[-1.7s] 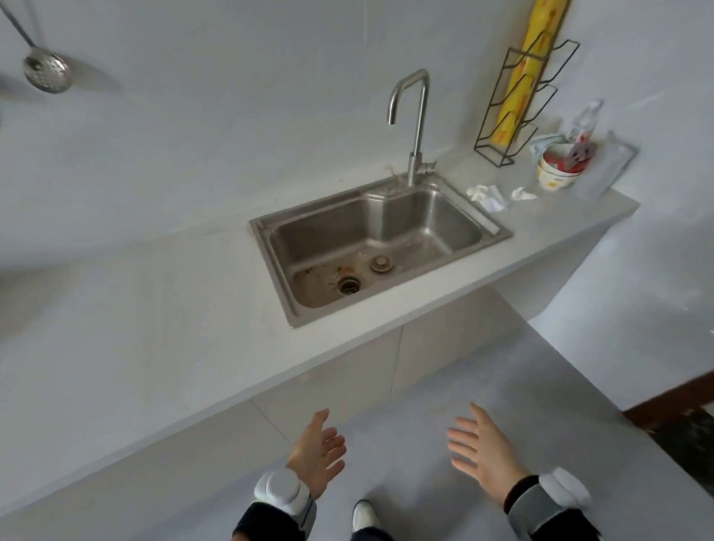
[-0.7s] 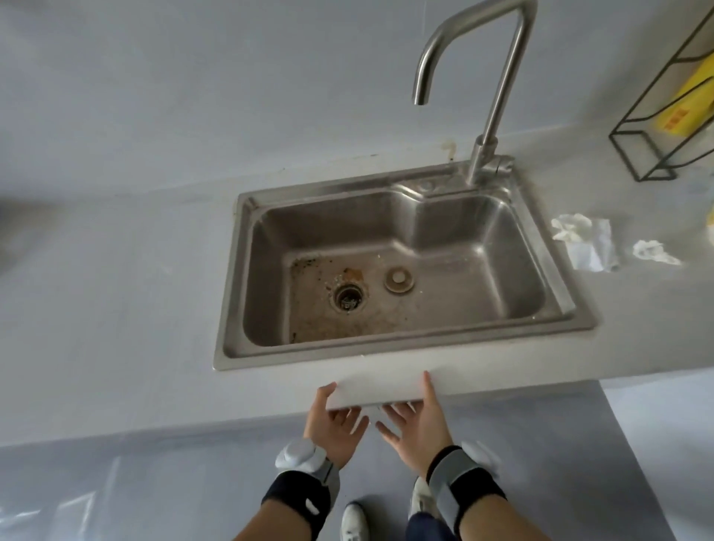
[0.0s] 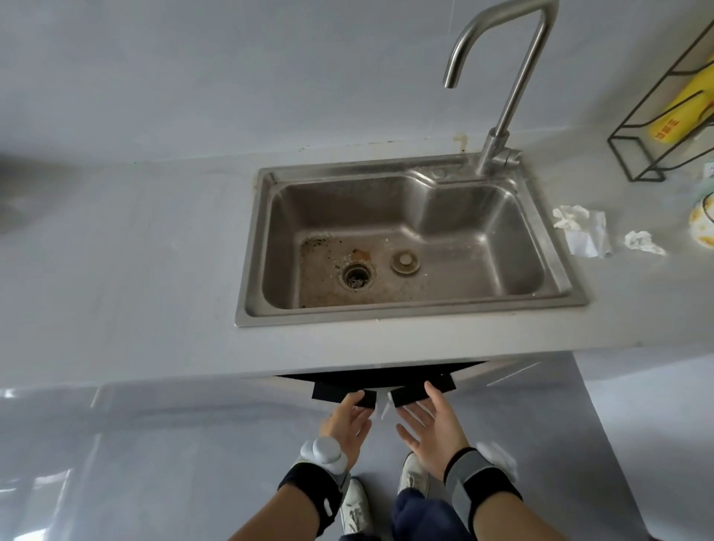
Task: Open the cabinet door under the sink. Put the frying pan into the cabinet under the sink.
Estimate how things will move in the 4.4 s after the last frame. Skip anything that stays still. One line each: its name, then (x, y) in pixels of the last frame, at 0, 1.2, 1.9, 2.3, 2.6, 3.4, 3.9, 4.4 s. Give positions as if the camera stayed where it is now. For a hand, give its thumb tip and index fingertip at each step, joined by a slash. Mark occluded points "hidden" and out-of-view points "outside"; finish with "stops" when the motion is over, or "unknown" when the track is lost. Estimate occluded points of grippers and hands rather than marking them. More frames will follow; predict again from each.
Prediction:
beige cabinet door with black handle: (329, 387) (248, 462) (223, 472) (228, 450) stops
beige cabinet door with black handle: (457, 377) (470, 401) (501, 412) (518, 442) (544, 447) (572, 450) (572, 450) hidden
left hand: (366, 395)/(370, 401) outside outside (319, 534)/(288, 500) (372, 526)/(345, 486) outside outside outside
right hand: (422, 384)/(408, 392) (425, 441)/(423, 443) (453, 490)/(466, 503) outside outside outside outside outside/(3, 506)

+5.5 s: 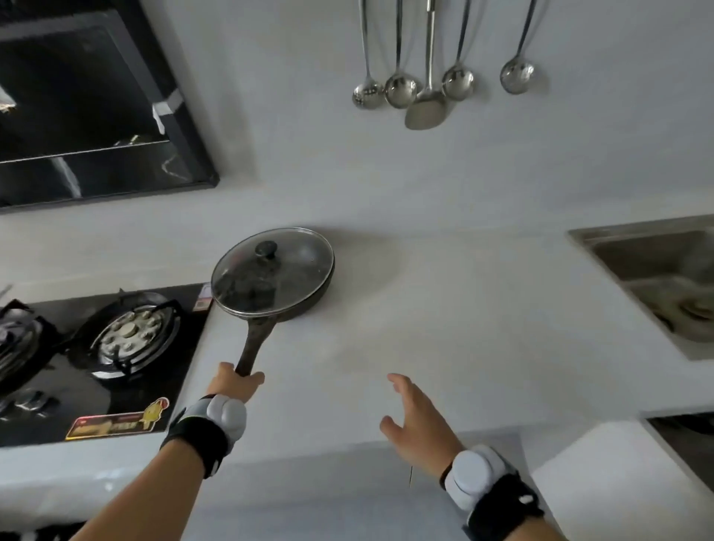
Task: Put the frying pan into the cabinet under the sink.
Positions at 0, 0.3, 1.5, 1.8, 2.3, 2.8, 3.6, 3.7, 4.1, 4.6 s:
black frying pan with glass lid: (273, 274) (268, 275) (299, 368) (299, 375) (375, 417) (589, 422) outside outside outside outside
left hand: (261, 380)/(238, 381) (264, 366)/(259, 371) outside outside outside outside unknown
right hand: (384, 415)/(389, 373) (389, 428)/(394, 385) (278, 473)/(276, 482) (267, 492)/(279, 493) outside outside outside outside outside outside

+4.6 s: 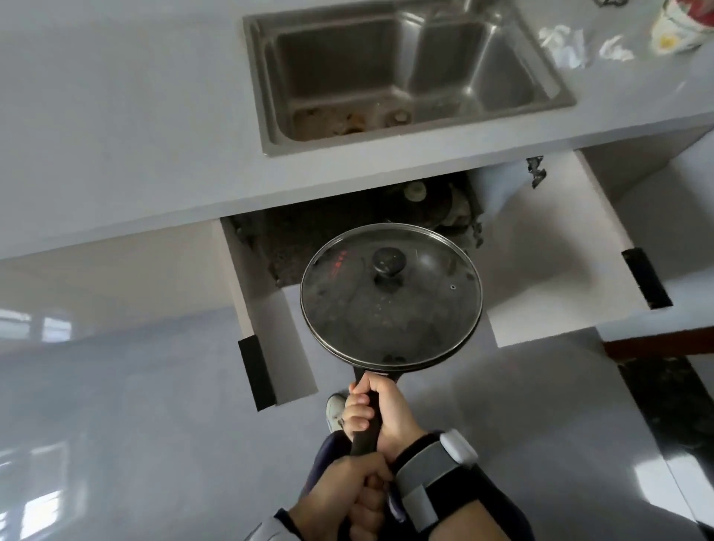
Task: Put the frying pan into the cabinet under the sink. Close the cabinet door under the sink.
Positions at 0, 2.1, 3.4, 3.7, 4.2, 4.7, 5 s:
black frying pan with glass lid: (390, 297) (345, 245) (336, 211) (333, 237) stops
left hand: (390, 485)/(361, 486) (352, 276)/(352, 287) (338, 244)/(340, 251) (360, 275)/(367, 275) (411, 301)/(411, 302) (474, 254)/(473, 258) (475, 235)/(479, 237)
right hand: (352, 395)/(359, 394) (334, 268)/(340, 268) (358, 251)/(352, 254) (368, 268)/(361, 272) (425, 299)/(419, 293) (581, 250)/(587, 224) (614, 279)/(640, 253)

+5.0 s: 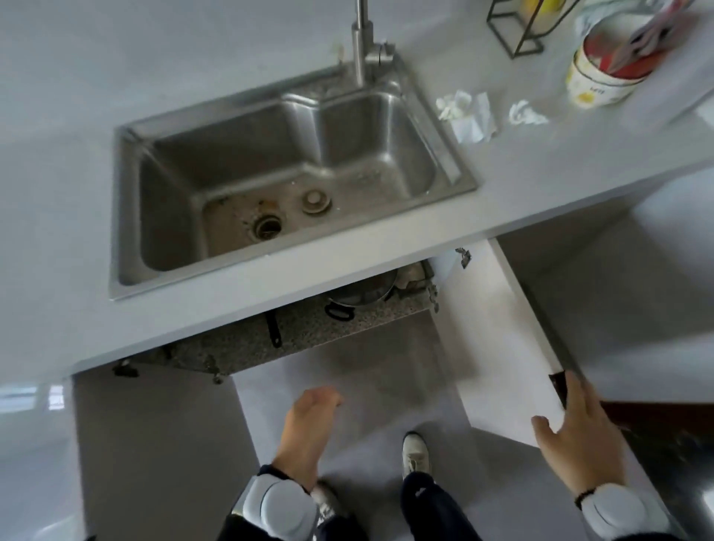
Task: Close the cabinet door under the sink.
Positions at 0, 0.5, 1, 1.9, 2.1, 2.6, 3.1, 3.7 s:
beige cabinet door with black handle: (162, 457) (150, 477) (125, 482) (163, 391) (162, 367) (224, 330) (236, 311) hidden
beige cabinet door with black handle: (496, 346) (463, 359) (408, 351) (352, 307) (354, 294) (312, 300) (307, 293) hidden
left hand: (338, 396)/(340, 402) (132, 518)/(90, 520) outside (215, 380)/(229, 402) (211, 327)/(238, 355) (208, 291)/(244, 316) (206, 296)/(230, 301) (206, 293)/(230, 305)
right hand: (537, 423)/(570, 380) (477, 429)/(513, 386) (392, 426)/(412, 408) (298, 286)/(331, 311) (295, 270)/(314, 299) (292, 259)/(313, 290) (300, 263)/(308, 280) (304, 264)/(308, 277)

